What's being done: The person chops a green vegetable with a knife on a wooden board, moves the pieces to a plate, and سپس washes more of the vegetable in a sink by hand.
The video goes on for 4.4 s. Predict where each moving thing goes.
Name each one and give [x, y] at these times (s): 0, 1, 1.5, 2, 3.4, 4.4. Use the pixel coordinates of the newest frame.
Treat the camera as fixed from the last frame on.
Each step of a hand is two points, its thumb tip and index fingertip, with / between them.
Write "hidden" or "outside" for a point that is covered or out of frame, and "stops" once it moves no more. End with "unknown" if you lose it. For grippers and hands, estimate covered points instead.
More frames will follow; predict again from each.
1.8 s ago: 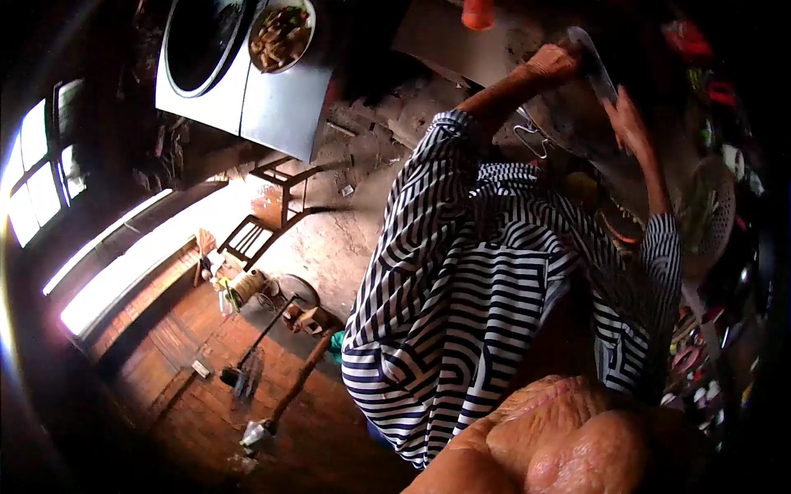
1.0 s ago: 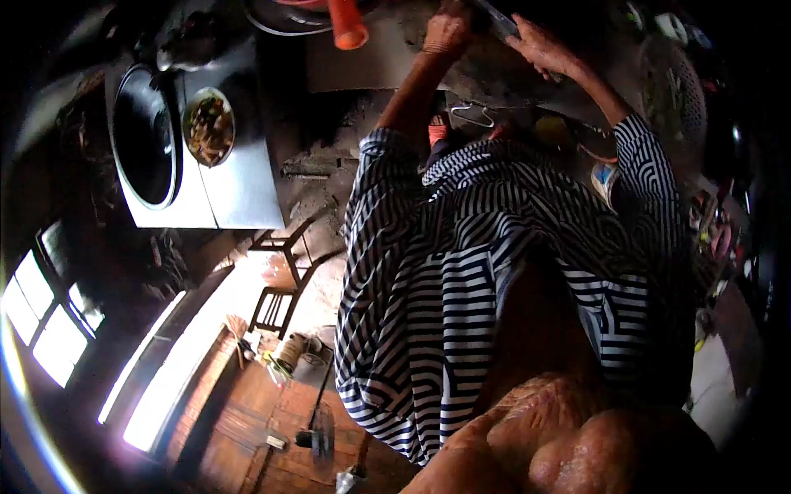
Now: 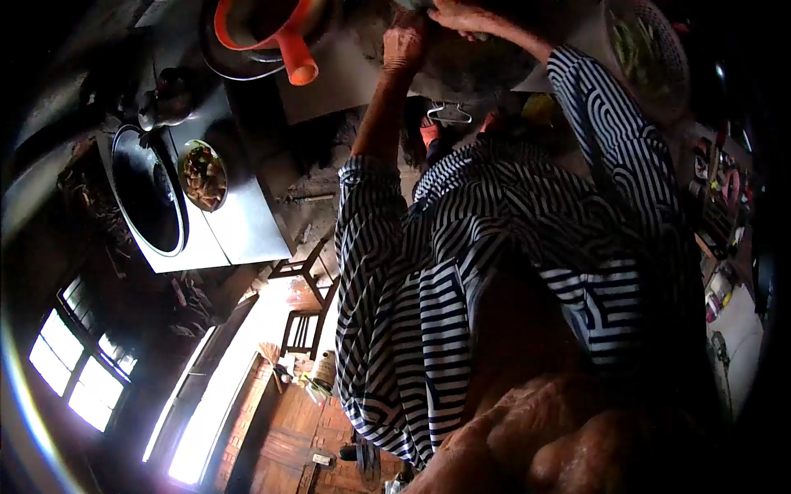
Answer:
steel cleaver: [412, 4] [443, 25] [447, 27] [425, 8] [453, 14] [434, 19]
left hand: [414, 39]/[414, 38] [422, 30]/[422, 16] [417, 41]/[419, 24] [411, 34]/[413, 17] [420, 36]/[417, 13] [398, 52]/[396, 38]
right hand: [434, 17]/outside [467, 49]/[463, 24] [478, 52]/[476, 33] [440, 26]/[441, 2] [459, 28]/[460, 4] [445, 42]/[444, 22]

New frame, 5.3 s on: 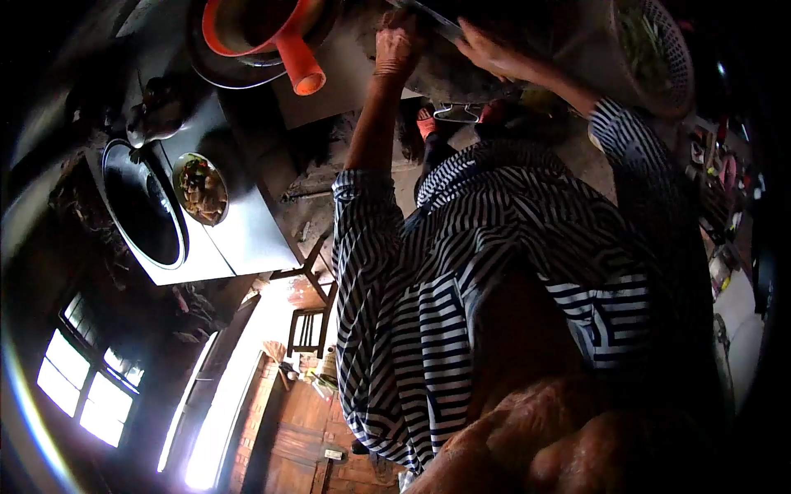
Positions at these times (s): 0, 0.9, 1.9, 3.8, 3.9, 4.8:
steel cleaver: [435, 20] [434, 19] hidden [419, 7] [442, 12] [453, 19]
left hand: [409, 32]/[408, 11] [419, 39]/[416, 21] [425, 34]/[433, 19] [409, 46]/[408, 33] [408, 41]/[406, 23] [408, 32]/[401, 12]
right hand: [454, 43]/[458, 20] [456, 40]/[448, 26] [462, 21]/[457, 7] [437, 20]/[432, 8] [477, 27]/[450, 18] [470, 33]/[469, 6]

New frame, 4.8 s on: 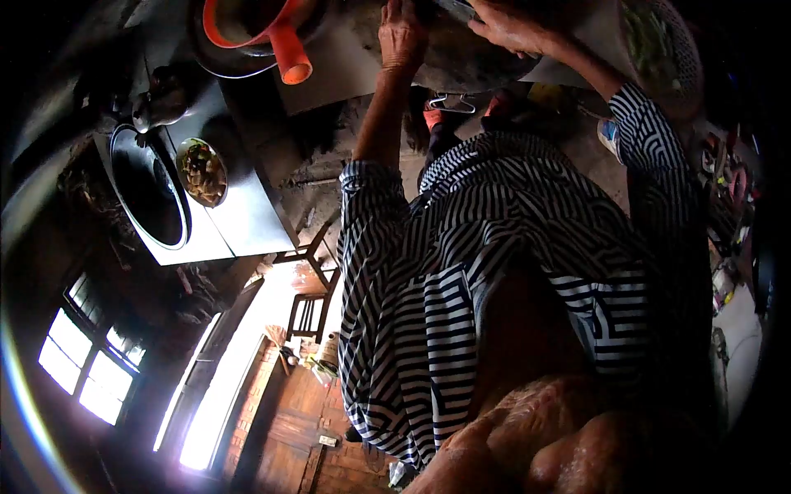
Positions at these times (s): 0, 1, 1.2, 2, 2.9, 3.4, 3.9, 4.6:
steel cleaver: [455, 9] [456, 2] [448, 13] [445, 15] [437, 11] [443, 14] outside outside
left hand: [411, 21]/[404, 1] [432, 32]/[433, 21] [426, 32]/[429, 20] [409, 30]/[409, 22] [397, 21]/[397, 3] [430, 22]/[427, 9] [415, 23]/[413, 6] [419, 14]/[414, 7]
right hand: [472, 23]/outside [456, 26]/outside [487, 35]/[471, 21] [470, 34]/[469, 20] [459, 34]/[450, 12] [480, 42]/[477, 17] [444, 30]/[440, 4] [464, 21]/outside

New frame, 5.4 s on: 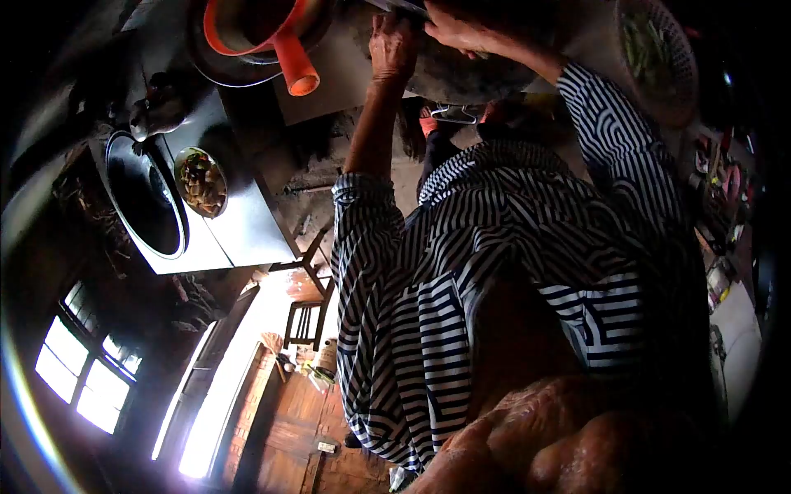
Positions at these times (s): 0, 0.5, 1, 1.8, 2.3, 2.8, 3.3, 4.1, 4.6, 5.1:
steel cleaver: [400, 6] [405, 6] [428, 28] [400, 6] [424, 2] [431, 29] [399, 6] [441, 12] [433, 29] [446, 32]
left hand: [409, 34]/[408, 19] [409, 44]/[412, 29] [400, 41]/[399, 33] [415, 28]/[412, 15] [424, 42]/[425, 27] [412, 41]/[412, 31] [407, 31]/[407, 27] [416, 40]/[418, 27] [428, 42]/[424, 35] [420, 33]/[422, 22]
right hand: [423, 25]/outside [427, 22]/outside [459, 50]/[460, 41] [433, 28]/[433, 9] [449, 24]/[454, 20] [465, 52]/[468, 43] [439, 33]/[452, 47] [459, 29]/[463, 3] [465, 56]/[465, 31] [467, 53]/[465, 28]

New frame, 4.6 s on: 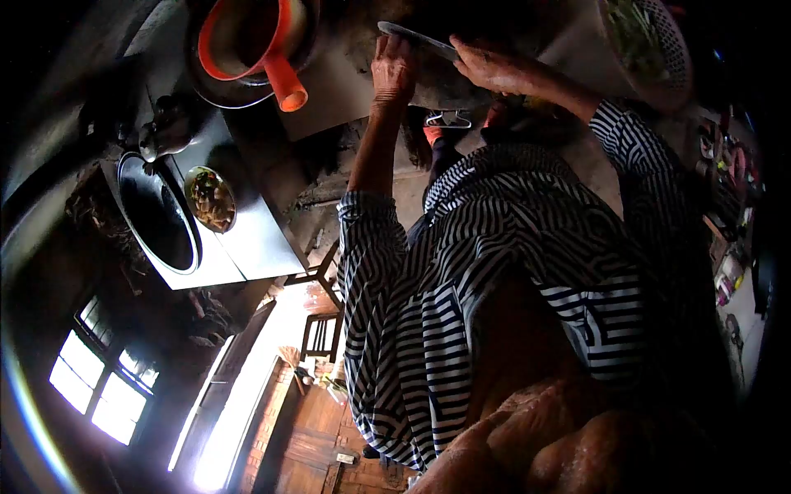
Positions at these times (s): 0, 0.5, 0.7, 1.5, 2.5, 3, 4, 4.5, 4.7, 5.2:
steel cleaver: [418, 40] [431, 41] [387, 17] [383, 23] [390, 25] [382, 26] [429, 14] [481, 21] [452, 19] [423, 25]
dark bunch of vegetable: [414, 49] [408, 44] hidden hidden [406, 45] [401, 47] [425, 37] [426, 20] [428, 20] [405, 25]
left hand: [414, 53]/[410, 46] [406, 44]/[407, 33] [408, 49]/[410, 35] [408, 52]/[408, 44] [409, 52]/[408, 46] [404, 54]/[404, 46] [399, 37]/[397, 31] [427, 22]/[401, 5] [445, 23]/[410, 2] [418, 21]/[399, 7]
right hand: [451, 63]/[450, 38] [454, 60]/[449, 35] [427, 45]/[425, 23] [418, 45]/[417, 21] [417, 45]/[419, 20] [410, 52]/[412, 35] [461, 43]/[457, 26] [496, 47]/[496, 45] [466, 54]/[471, 50] [442, 61]/[441, 50]

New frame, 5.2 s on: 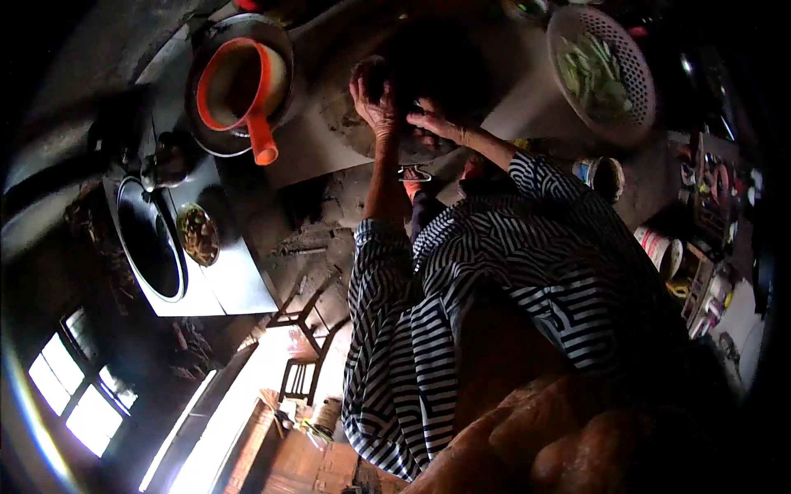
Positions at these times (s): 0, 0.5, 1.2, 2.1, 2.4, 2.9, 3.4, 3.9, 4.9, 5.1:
steel cleaver: [393, 82] [341, 34] [187, 225] [182, 209] [183, 232] [180, 224] [212, 169] [412, 47] [454, 34] [454, 34]
dark bunch of vegetable: [377, 82] [347, 29] [190, 220] [197, 214] [200, 222] stops
left hand: [388, 78]/[372, 65] [381, 21]/[344, 6] [185, 206]/[183, 205] [194, 209]/[186, 212] [196, 219]/[191, 219] [192, 217]/[189, 219] [164, 215]/[158, 221] [393, 14]/outside [439, 17]/[451, 1] [425, 26]/[435, 11]
right hand: [409, 116]/[410, 105] [401, 77]/[409, 76] [202, 228]/[206, 220] [194, 205]/[203, 202] [202, 214]/[204, 208] [208, 205]/[212, 198] [313, 162]/[274, 130] [454, 87]/[445, 58] outside outside

